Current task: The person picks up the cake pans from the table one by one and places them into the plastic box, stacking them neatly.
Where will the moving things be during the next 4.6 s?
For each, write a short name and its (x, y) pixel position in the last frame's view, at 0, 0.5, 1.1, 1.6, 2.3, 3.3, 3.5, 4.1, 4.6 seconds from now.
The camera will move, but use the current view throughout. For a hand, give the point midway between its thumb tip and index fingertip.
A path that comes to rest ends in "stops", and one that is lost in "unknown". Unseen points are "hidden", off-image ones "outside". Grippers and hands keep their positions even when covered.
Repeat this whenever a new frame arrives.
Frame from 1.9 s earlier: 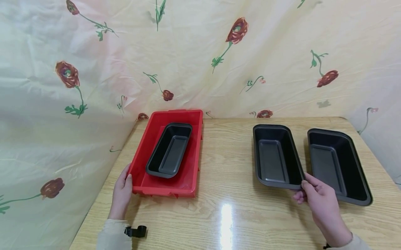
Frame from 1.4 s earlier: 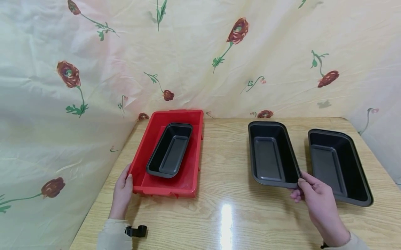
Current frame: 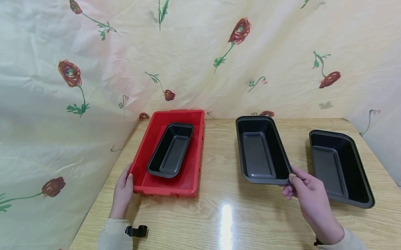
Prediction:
black rectangular loaf pan: (263, 149) (258, 148) (253, 147) (247, 147) (237, 145) (227, 144) (225, 144) (221, 144) (216, 144)
right hand: (297, 169) (289, 168) (286, 167) (277, 165) (267, 164) (258, 161) (256, 161) (250, 160) (245, 161)

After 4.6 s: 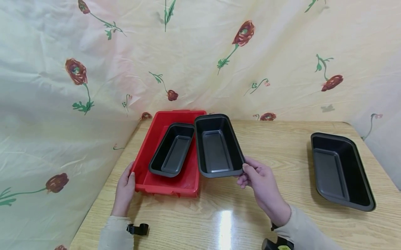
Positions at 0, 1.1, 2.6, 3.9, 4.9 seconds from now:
black rectangular loaf pan: (219, 144) (208, 145) (192, 146) (181, 145) (175, 147)
right hand: (247, 161) (236, 161) (220, 159) (205, 157) (197, 156)

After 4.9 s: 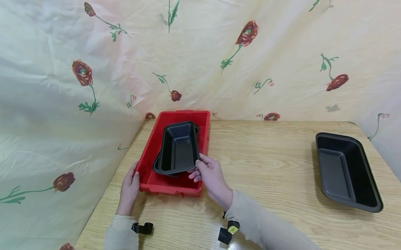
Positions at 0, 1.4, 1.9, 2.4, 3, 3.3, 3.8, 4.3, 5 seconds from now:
right hand: (201, 156) (192, 155) (191, 155) (192, 158) (191, 163) (190, 167) (190, 171) (189, 171) (208, 166)

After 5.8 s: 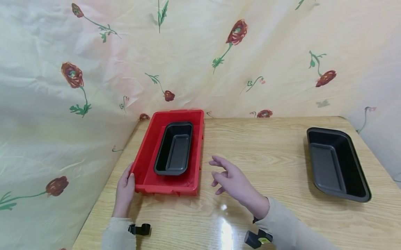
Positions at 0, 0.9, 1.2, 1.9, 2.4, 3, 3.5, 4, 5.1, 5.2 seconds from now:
right hand: (218, 165) (240, 165) (247, 165) (266, 164) (278, 163) (290, 166) (300, 167) (308, 168) (332, 168) (334, 168)

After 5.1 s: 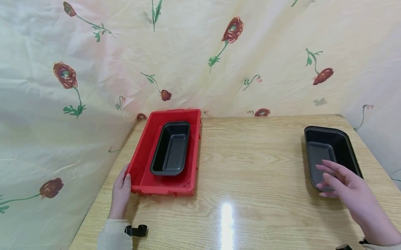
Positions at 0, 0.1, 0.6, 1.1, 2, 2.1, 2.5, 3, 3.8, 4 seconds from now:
right hand: (329, 167) (331, 167) (344, 167) (357, 171) (376, 177) (378, 178) (384, 182) (381, 185) (370, 188) (370, 189)

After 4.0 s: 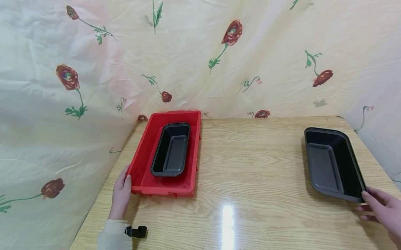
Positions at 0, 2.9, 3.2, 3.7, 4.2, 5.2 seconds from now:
black rectangular loaf pan: (335, 163) (334, 163) (334, 163) (333, 163) (331, 162) (322, 160)
right hand: (370, 190) (371, 188) (371, 188) (370, 189) (370, 187) (362, 185)

